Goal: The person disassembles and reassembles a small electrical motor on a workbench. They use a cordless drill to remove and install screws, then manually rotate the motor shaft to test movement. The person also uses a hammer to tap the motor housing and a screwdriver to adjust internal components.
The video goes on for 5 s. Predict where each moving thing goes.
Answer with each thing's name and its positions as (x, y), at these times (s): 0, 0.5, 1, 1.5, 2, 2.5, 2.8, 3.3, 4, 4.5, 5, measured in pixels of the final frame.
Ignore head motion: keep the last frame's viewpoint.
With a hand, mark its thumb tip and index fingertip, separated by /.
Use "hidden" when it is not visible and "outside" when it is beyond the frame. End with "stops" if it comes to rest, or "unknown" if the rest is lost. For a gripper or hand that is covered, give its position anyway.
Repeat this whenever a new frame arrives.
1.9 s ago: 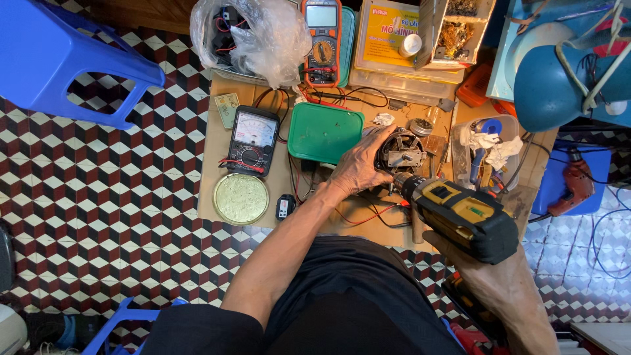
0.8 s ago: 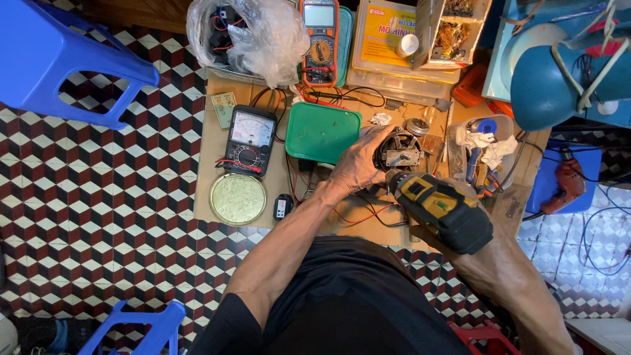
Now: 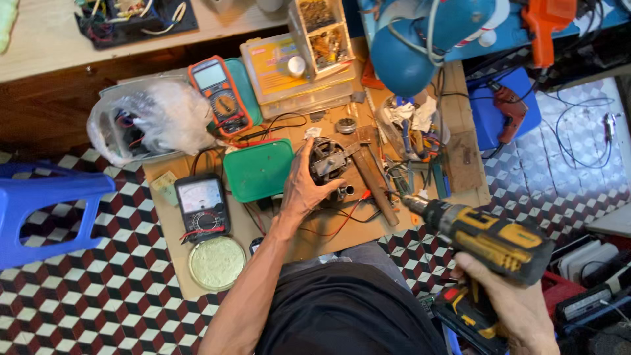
yellow and black cordless drill: (488, 247) (478, 187) (449, 175) (461, 177) stops
small electric motor: (327, 161) (314, 160) (303, 160) (259, 179) (273, 194) (291, 187) (289, 189) (284, 192) (276, 200) (273, 191) (274, 201)
left hand: (342, 181)/(309, 137) (341, 161)/(283, 150) (327, 151)/(279, 152) (256, 182)/(242, 172) (238, 191)/(251, 174) (263, 189)/(275, 175) (256, 185)/(269, 170) (249, 188)/(265, 167) (241, 192)/(263, 176) (239, 195)/(240, 174) (238, 194)/(258, 175)
right hand: (461, 254)/(464, 234) (491, 172)/(470, 167) (451, 187)/(450, 189) (366, 169)/(359, 156) (336, 191)/(335, 177) (351, 166)/(365, 190) (355, 187)/(357, 194) (340, 183)/(353, 197) (325, 190)/(338, 192) (326, 177)/(337, 200) (326, 198)/(330, 190)

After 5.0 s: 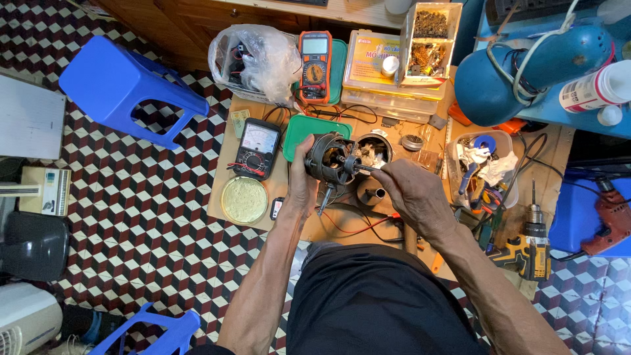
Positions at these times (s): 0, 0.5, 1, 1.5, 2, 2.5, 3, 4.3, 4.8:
small electric motor: (332, 160) (331, 160) (323, 159) (326, 156) (353, 150) (368, 137) (379, 132) (397, 124) (397, 123)
left hand: (309, 139)/(330, 137) (305, 144)/(327, 137) (292, 155)/(322, 138) (299, 163)/(324, 152) (344, 149)/(341, 124) (365, 143)/(354, 111) (390, 139)/(369, 100) (418, 121)/(389, 98) (418, 121)/(390, 96)
right hand: (375, 177)/(382, 174) (365, 171)/(385, 183) (342, 149)/(362, 170) (369, 140)/(380, 178) (412, 165)/(409, 192) (429, 153)/(416, 177) (438, 147)/(429, 169) (443, 138)/(433, 159) (437, 137)/(429, 158)

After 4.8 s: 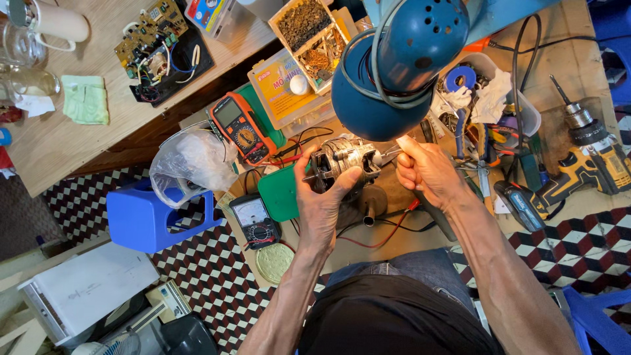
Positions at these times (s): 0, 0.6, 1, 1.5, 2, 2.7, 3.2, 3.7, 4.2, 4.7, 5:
small electric motor: (344, 165) (345, 164) (344, 165) (342, 167) (329, 175) (326, 176) (327, 177) (330, 180) (307, 190) (296, 201) (294, 204)
left hand: (352, 174)/(317, 147) (349, 173)/(316, 148) (350, 172)/(317, 150) (350, 175)/(316, 153) (319, 176)/(297, 161) (310, 173)/(306, 160) (313, 178)/(305, 162) (313, 189)/(300, 160) (287, 192)/(287, 168) (282, 207)/(287, 186) (281, 211)/(284, 188)
right hand: (402, 136)/(408, 163) (403, 135)/(409, 161) (404, 136)/(410, 161) (401, 138)/(407, 162) (388, 146)/(398, 172) (387, 144)/(394, 171) (389, 143)/(397, 172) (385, 151)/(396, 183) (406, 193)/(415, 184) (473, 198)/(480, 193) (490, 169)/(504, 160)

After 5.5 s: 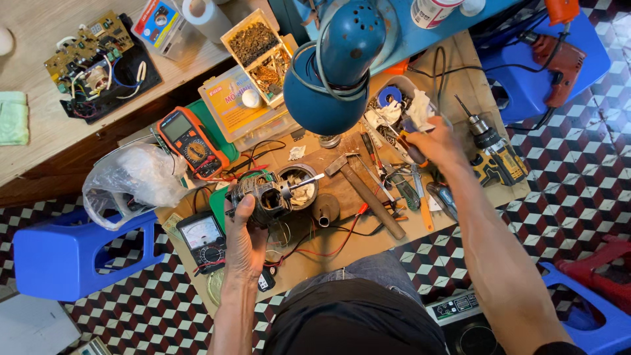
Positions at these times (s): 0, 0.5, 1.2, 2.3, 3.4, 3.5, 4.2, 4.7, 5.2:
small electric motor: (257, 196) (260, 185) (259, 179) (280, 187) (289, 183) (288, 183) (285, 188) (289, 189) (290, 189)
blue-handled pliers: (411, 146) (432, 187) (379, 162) (392, 141) stops
left hand: (251, 200)/(235, 181) (259, 187)/(231, 166) (262, 184)/(232, 165) (272, 189)/(255, 169) (286, 189)/(255, 160) (285, 189)/(256, 160) (270, 186)/(260, 163) (273, 187)/(261, 164) (276, 190)/(257, 160)
right hand: (408, 135)/(428, 119) (402, 206)/(411, 173) (370, 184)/(395, 163) (342, 163)/(342, 182) (354, 165)/(359, 186) (355, 163)/(366, 186) (351, 187)/(352, 192) (343, 196)/(344, 180) (343, 180)/(349, 205)

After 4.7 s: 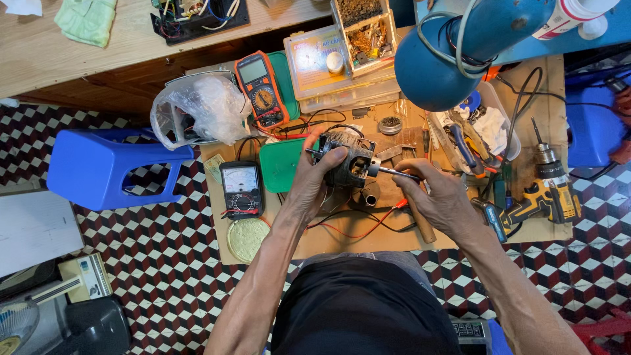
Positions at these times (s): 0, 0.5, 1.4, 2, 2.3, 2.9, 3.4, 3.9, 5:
right hand: (399, 183)/(403, 169) (404, 168)/(401, 194) (404, 179)/(404, 182) (410, 174)/(406, 196) (405, 182)/(407, 178) (407, 180)/(403, 182) (407, 180)/(404, 185) (406, 179)/(406, 188) (416, 173)/(408, 188)

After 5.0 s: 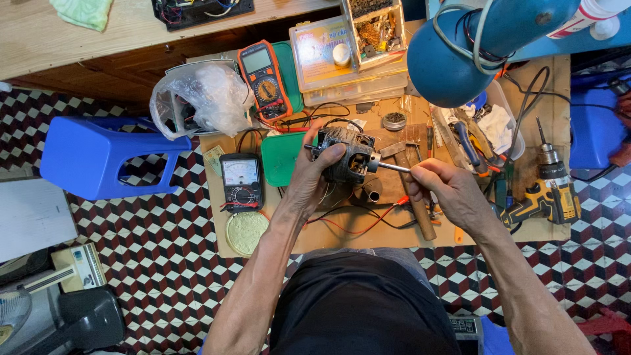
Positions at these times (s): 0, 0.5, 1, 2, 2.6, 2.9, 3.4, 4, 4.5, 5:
small electric motor: (346, 155) (346, 155) (346, 155) (343, 153) (343, 155) (340, 155) (337, 151) (331, 141) (336, 140) (339, 140)
blue-handled pliers: (469, 140) (469, 140) (469, 140) (469, 140) (469, 140) (469, 140) (469, 140) (469, 140) (470, 130) (455, 151)
left hand: (340, 150)/(324, 122) (340, 150)/(322, 121) (338, 149)/(324, 121) (336, 145)/(321, 121) (334, 144)/(318, 125) (329, 142)/(324, 125) (306, 132)/(325, 130) (317, 130)/(314, 125) (323, 127)/(321, 123) (331, 121)/(323, 119)
right hand: (419, 170)/(410, 185) (420, 167)/(409, 184) (417, 172)/(409, 178) (414, 172)/(412, 167) (410, 177)/(412, 168) (408, 177)/(410, 164) (397, 171)/(398, 158) (460, 137)/(479, 121) (462, 131)/(486, 123) (436, 169)/(463, 146)

